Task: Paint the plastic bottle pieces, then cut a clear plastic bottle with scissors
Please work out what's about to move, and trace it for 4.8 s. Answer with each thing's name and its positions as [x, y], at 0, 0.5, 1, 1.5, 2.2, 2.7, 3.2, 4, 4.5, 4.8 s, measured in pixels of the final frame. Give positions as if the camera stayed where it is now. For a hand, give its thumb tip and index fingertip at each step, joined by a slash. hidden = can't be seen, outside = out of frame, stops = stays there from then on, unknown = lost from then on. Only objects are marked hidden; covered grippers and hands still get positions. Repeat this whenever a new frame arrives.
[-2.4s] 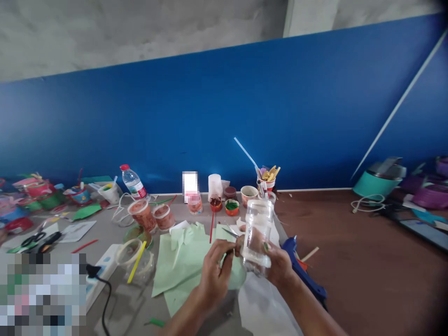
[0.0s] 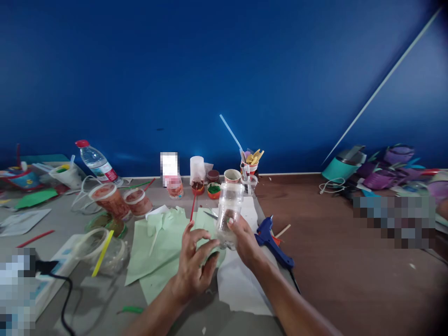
clear cut plastic bottle: [229, 215] [226, 217] [224, 218] [226, 216] [235, 237] [245, 260] [210, 223] [168, 199] stops
black-handled scissors: [214, 217] [214, 217] [214, 217] [214, 217] [214, 217] [217, 228] [228, 222] [210, 240] [204, 246] [203, 246]
left hand: [212, 251]/[219, 241] [215, 248]/[220, 243] [212, 247]/[216, 244] [216, 242]/[213, 220] unknown
right hand: [229, 219]/[224, 219] [225, 221]/[224, 222] [226, 222]/[221, 221] [228, 227]/[220, 213] [226, 231]/[223, 224] [211, 228]/[206, 223] [224, 223]/[226, 217] [229, 245]/[210, 239] [217, 246]/[201, 249] [216, 248]/[201, 249]

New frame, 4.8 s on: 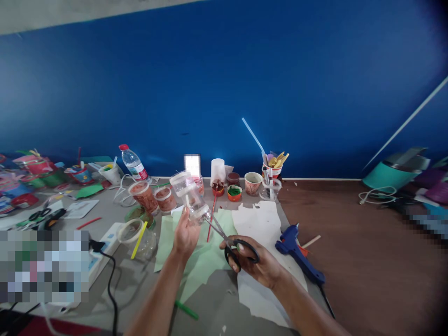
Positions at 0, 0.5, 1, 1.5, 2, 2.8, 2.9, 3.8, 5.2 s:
clear cut plastic bottle: [191, 197] [193, 197] [194, 197] [194, 196] [194, 197] [199, 199] [201, 200] [216, 210] [251, 217]
black-handled scissors: [228, 242] [230, 242] [229, 241] [230, 240] [229, 240] [241, 224] [243, 224] [250, 245] [250, 245]
left hand: [189, 205]/[192, 198] [192, 207]/[195, 204] [194, 209]/[197, 205] [194, 211]/[196, 207] [196, 213]/[196, 207] [194, 209]/[206, 204] unknown
right hand: [239, 247]/[224, 247] [238, 249]/[223, 247] [238, 250]/[223, 246] [238, 251]/[223, 247] [234, 249]/[222, 246] [244, 233]/[242, 219] [249, 235]/[246, 220] [248, 227]/[244, 223] [245, 221]/[246, 219]

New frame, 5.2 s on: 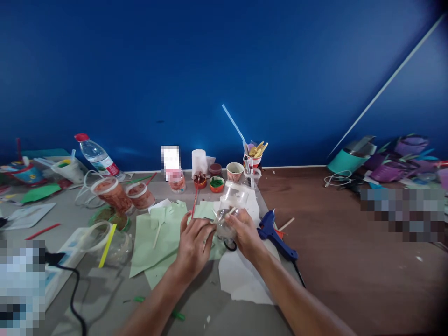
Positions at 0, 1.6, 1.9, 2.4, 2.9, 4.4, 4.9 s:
left hand: [210, 229]/[218, 231] [205, 228]/[211, 216] [208, 228]/[216, 228] [204, 226]/[208, 228] [199, 219]/[202, 223] [205, 226]/[209, 230] [206, 223]/[207, 226]

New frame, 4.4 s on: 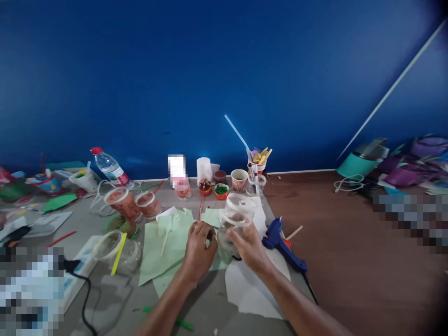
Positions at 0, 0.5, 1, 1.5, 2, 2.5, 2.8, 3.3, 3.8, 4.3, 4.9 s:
left hand: [212, 235]/[215, 239] [212, 232]/[213, 235] [224, 239]/[217, 245] [218, 237]/[214, 255] [208, 231]/[212, 222] [208, 229]/[209, 231] [216, 233]/[212, 229] [210, 228]/[214, 230] [214, 232]/[213, 229] [214, 233]/[212, 227] [212, 227]/[212, 239]

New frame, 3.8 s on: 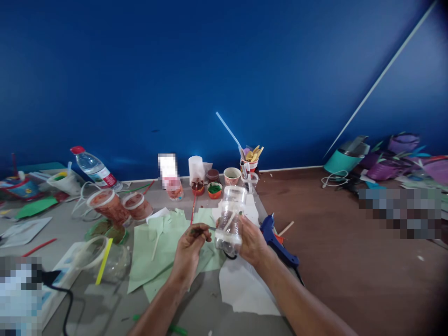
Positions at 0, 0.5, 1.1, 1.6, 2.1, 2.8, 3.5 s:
clear cut plastic bottle: [231, 220] [231, 220] [231, 220] [232, 219] [208, 226] [187, 216] [194, 220]
left hand: [207, 233]/[205, 229] [207, 233]/[204, 227] [204, 228]/[205, 239] [202, 231]/[212, 230] [208, 234]/[216, 226] [190, 221]/[192, 217] [193, 221]/[200, 218]

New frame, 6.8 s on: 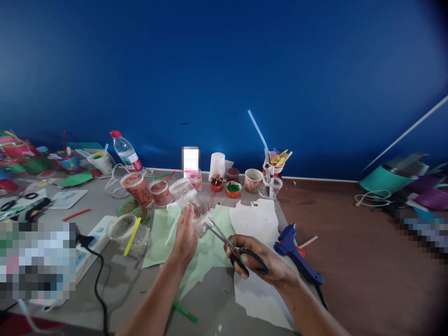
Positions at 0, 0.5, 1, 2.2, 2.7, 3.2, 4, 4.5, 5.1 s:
clear cut plastic bottle: [191, 205] [192, 205] [192, 204] [202, 207] [191, 202] stops
black-handled scissors: [234, 250] [236, 244] [237, 247] [237, 242] [235, 245] [234, 245] [232, 249] [231, 249] [226, 248]
right hand: [246, 260]/[231, 256] [246, 253]/[234, 249] [250, 255]/[234, 254] [247, 251]/[235, 248] [243, 248]/[234, 253] [241, 251]/[232, 251] [234, 258]/[228, 253] [234, 260]/[228, 253] [224, 261]/[224, 251]

